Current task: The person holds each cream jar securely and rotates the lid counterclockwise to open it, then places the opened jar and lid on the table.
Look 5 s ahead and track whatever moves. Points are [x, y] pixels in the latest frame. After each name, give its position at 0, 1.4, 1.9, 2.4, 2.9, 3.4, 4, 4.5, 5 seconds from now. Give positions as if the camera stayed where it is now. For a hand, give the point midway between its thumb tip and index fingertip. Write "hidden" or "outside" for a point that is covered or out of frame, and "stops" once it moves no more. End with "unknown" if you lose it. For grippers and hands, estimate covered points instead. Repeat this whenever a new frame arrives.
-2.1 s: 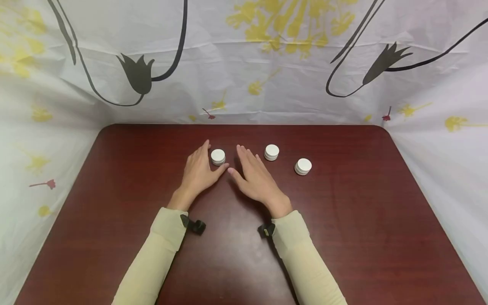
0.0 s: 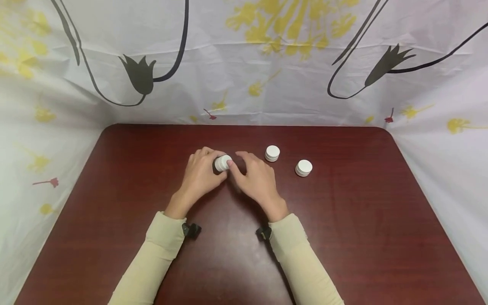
small white cream jar: [220, 164] [228, 169] stops
white round jar lid: [226, 162] [235, 167] stops
left hand: [229, 165] [236, 169] stops

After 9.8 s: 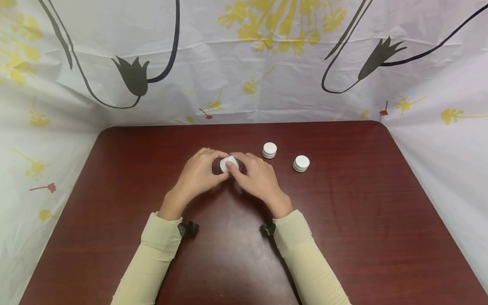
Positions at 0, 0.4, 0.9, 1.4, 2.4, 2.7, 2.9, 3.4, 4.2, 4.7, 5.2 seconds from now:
white round jar lid: [232, 163] [233, 164] [232, 162] [233, 164] [234, 165] [233, 164] [232, 164] [234, 164] [234, 167] [235, 171] [235, 174]
right hand: [232, 160] [235, 161] [236, 160] [237, 163] [237, 163] [237, 161] [237, 162] [237, 162] [238, 167] [240, 171] [240, 175]

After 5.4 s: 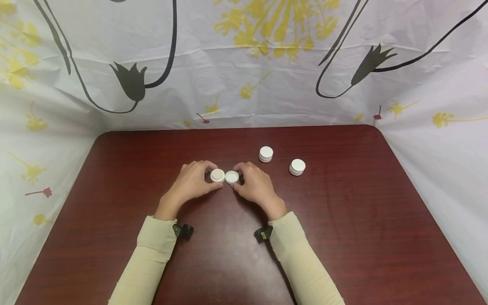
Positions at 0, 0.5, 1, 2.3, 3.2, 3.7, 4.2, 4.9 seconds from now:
small white cream jar: [265, 158] [265, 158] [265, 158] [248, 159] [234, 159] stops
white round jar lid: [266, 152] [266, 152] [266, 152] [251, 154] [239, 154] stops
left hand: [224, 177] [232, 168] [248, 160] [247, 159] [243, 158] [240, 158] stops
right hand: [237, 177] [241, 168] [263, 150] [254, 153] [245, 151] [241, 154] [243, 149] [241, 154]

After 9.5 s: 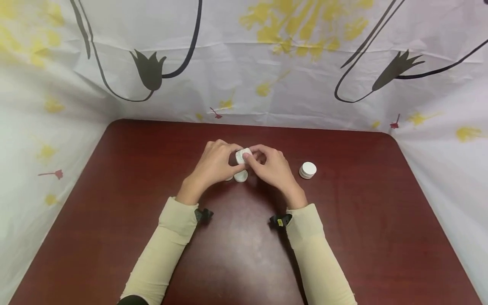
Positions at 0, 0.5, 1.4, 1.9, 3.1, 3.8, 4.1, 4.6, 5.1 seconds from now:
small white cream jar: [241, 158] [243, 159] [242, 160] [242, 158] [241, 158] [234, 151] [230, 150] [228, 152] [227, 155]
left hand: [249, 160] [252, 162] [249, 161] [252, 161] [249, 160] [241, 152] [236, 151] [234, 152] [234, 154]

